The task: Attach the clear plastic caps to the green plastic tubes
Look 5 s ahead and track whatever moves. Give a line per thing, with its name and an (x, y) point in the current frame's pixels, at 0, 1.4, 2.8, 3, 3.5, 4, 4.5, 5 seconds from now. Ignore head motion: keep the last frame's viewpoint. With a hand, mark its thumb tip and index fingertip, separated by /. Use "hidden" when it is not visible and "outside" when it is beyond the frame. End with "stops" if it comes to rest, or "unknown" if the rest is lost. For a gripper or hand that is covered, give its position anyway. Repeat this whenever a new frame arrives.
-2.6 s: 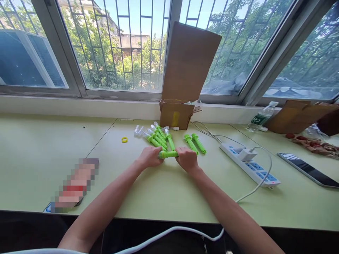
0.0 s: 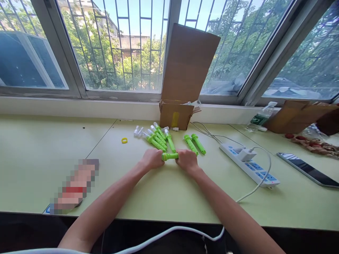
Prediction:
left hand: (162, 161)/(160, 159) (164, 158)/(163, 152) (161, 155)/(161, 152) (160, 153)/(160, 149) (160, 154)/(159, 147) (159, 155)/(158, 150) stops

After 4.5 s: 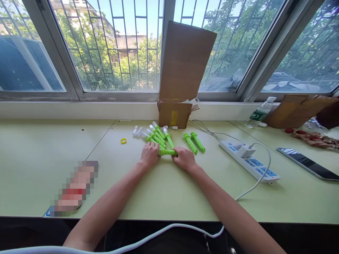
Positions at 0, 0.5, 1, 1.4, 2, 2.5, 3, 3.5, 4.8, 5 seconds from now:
green plastic tube with clear cap: (166, 152) (167, 152) (167, 152) (167, 151) (170, 141) (179, 140) (178, 141) stops
left hand: (159, 155)/(158, 150) (159, 156)/(158, 150) (159, 155)/(158, 150) (159, 155)/(158, 151) (157, 146)/(155, 134) (157, 146)/(156, 136) (158, 148)/(156, 137) (158, 150)/(156, 139) (159, 153)/(156, 155) (159, 153)/(156, 154)
right hand: (174, 155)/(173, 153) (174, 155)/(173, 154) (174, 155)/(173, 155) (174, 155)/(173, 155) (175, 149)/(174, 143) (182, 147)/(185, 143) (182, 149)/(183, 143) (181, 150)/(181, 143) (169, 155)/(173, 161) (168, 158)/(174, 163)

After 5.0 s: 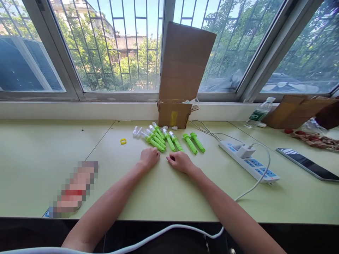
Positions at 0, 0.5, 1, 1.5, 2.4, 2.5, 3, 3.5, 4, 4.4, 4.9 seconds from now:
left hand: (159, 153)/(155, 155) (155, 150)/(151, 151) (150, 146)/(147, 147) (146, 143)/(144, 142) (144, 145)/(139, 143) (144, 145)/(139, 143) (143, 145)/(136, 142) (141, 143)/(133, 142) (140, 144)/(132, 142) (141, 143)/(139, 140) (149, 143)/(152, 140)
right hand: (168, 158)/(173, 163) (169, 158)/(174, 163) (169, 159)/(174, 163) (170, 156)/(173, 161) (183, 147)/(184, 144) (182, 147)/(184, 144) (182, 146)/(184, 144) (184, 147)/(186, 144) (185, 147)/(186, 144) (187, 147)/(188, 145) (192, 147)/(191, 143)

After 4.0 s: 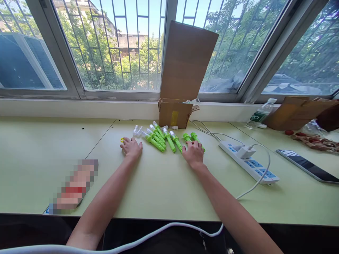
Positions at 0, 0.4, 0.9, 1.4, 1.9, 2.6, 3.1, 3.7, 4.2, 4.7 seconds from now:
green plastic tube: (188, 138) (190, 139) (188, 140) (190, 141) (195, 135) (183, 142) (170, 149) (169, 152) stops
yellow ring: (123, 140) hidden hidden hidden hidden (154, 140) (160, 144) (163, 146) stops
left hand: (141, 143)/(132, 141) (141, 142)/(140, 139) (150, 142)/(153, 140) (153, 141)/(152, 143) (153, 141)/(152, 141) (153, 142)/(153, 142) (160, 146)/(158, 146) (164, 147)/(162, 148) (165, 148)/(162, 149) (167, 150)/(165, 148)
right hand: (185, 146)/(187, 144) (187, 147)/(188, 145) (192, 147)/(191, 143) (191, 149)/(193, 145) (194, 143)/(198, 140) (183, 146)/(183, 143) (173, 154)/(170, 147) (172, 157)/(168, 149) stops

